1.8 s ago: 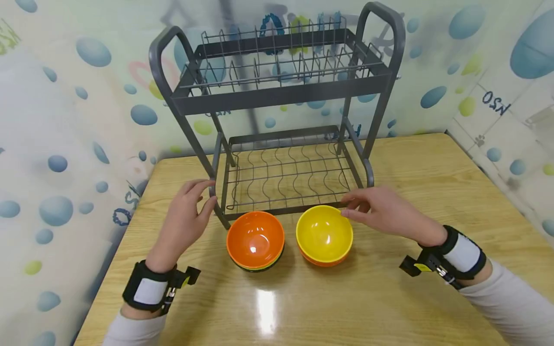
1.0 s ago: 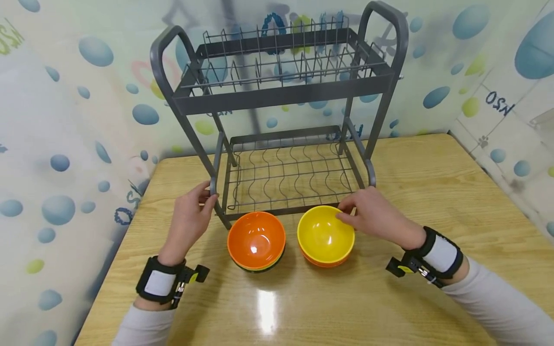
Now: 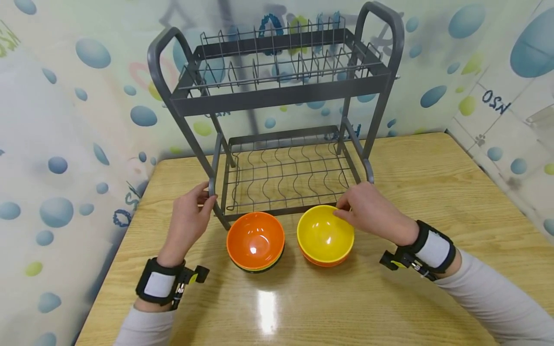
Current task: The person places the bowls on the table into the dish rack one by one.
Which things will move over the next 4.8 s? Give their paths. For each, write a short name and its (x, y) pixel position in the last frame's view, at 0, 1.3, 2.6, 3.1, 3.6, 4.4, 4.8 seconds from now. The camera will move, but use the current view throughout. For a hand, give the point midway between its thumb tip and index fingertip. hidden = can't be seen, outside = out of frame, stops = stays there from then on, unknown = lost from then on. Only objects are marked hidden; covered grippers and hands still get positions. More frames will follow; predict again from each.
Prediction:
yellow bowl: (325, 235) (296, 204) (263, 159) (255, 135) (247, 132) (220, 141) (219, 145)
left hand: (210, 191) (267, 188) (246, 145) (242, 114) (234, 117) (233, 131) (234, 133)
right hand: (329, 215) (307, 186) (361, 168) (364, 170) (365, 174) stops

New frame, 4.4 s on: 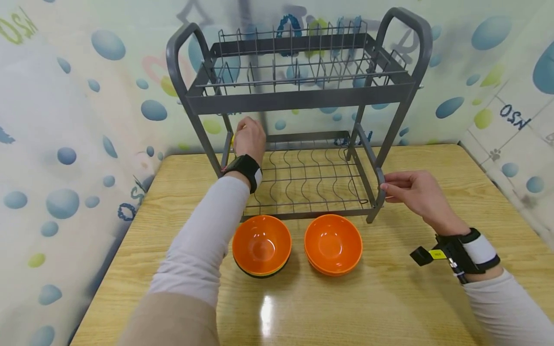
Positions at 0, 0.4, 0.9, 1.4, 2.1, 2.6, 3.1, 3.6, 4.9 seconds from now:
yellow bowl: (235, 141) (234, 145) (247, 154) (260, 163) (259, 155) (250, 154) stops
left hand: (245, 130) (246, 133) (247, 131) (243, 136) (242, 138) (254, 137) (230, 175) (220, 196) (223, 195)
right hand: (378, 183) (378, 183) (379, 182) (378, 182) (379, 182) (379, 181) (378, 182) (378, 182) (352, 216)

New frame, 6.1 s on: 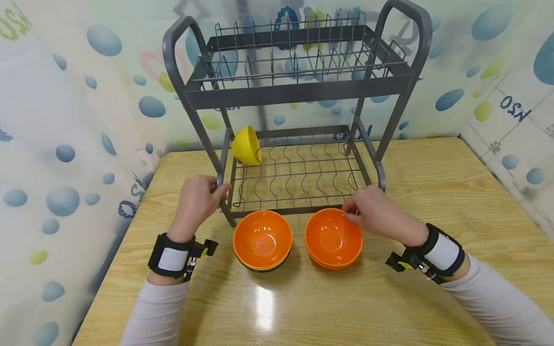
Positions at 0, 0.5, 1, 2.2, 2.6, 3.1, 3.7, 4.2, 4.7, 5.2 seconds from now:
orange bowl: (333, 237) (330, 227) (328, 213) (311, 207) (307, 208) (303, 202) (285, 165) (278, 131) (271, 121) (276, 125)
left hand: (223, 191) (223, 191) (223, 190) (287, 193) (287, 202) (284, 190) (267, 149) (260, 107) (258, 96) (261, 112)
right hand: (338, 218) (338, 211) (342, 198) (327, 192) (324, 193) (322, 194) (371, 174) stops

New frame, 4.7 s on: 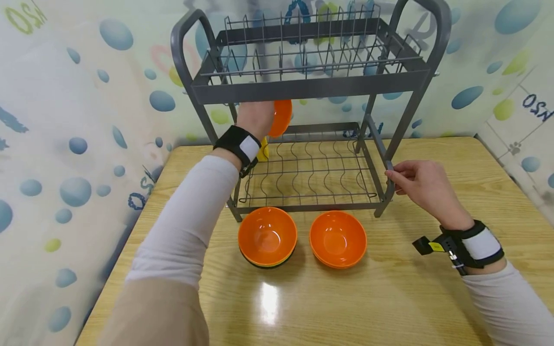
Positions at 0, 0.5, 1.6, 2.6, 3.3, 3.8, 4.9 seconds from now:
orange bowl: (280, 117) (284, 122) (290, 134) (288, 138) (287, 141) (286, 142) (283, 139)
left hand: (267, 92) (269, 108) (278, 122) (277, 128) (281, 137) (278, 134) (219, 167)

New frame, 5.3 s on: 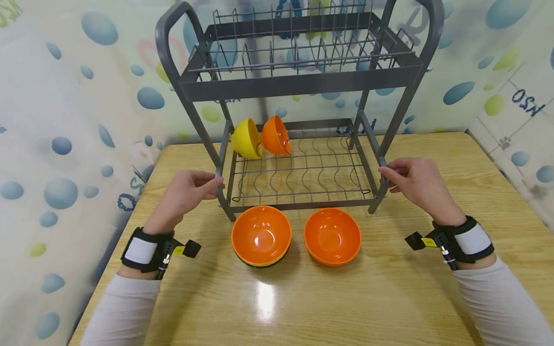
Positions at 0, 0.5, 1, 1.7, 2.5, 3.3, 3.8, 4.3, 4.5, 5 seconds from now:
orange bowl: (332, 236) (332, 236) (332, 236) (332, 236) (334, 237) (335, 232) (335, 222) (334, 215) (333, 211) (320, 206)
left hand: (218, 181) (219, 185) (220, 186) (220, 187) (220, 187) (219, 187) (220, 187) (215, 181) (213, 177) (275, 184)
right hand: (377, 173) (377, 173) (380, 181) (351, 217) (340, 219) (339, 214) (342, 204) (342, 197) (342, 193) (330, 189)

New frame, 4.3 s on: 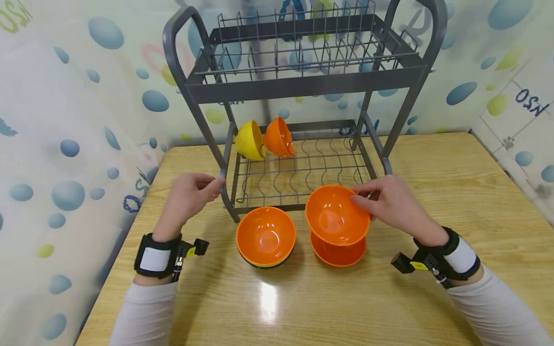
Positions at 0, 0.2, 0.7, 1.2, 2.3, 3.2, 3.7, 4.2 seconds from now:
orange bowl: (338, 215) (337, 212) (324, 207) (315, 210) (306, 181) (300, 125) (311, 113) (315, 115)
left hand: (219, 182) (218, 178) (279, 184) (299, 196) (289, 162) (287, 98) (298, 92) (301, 108)
right hand: (346, 198) (345, 194) (334, 189) (327, 191) (352, 184) (380, 167) stops

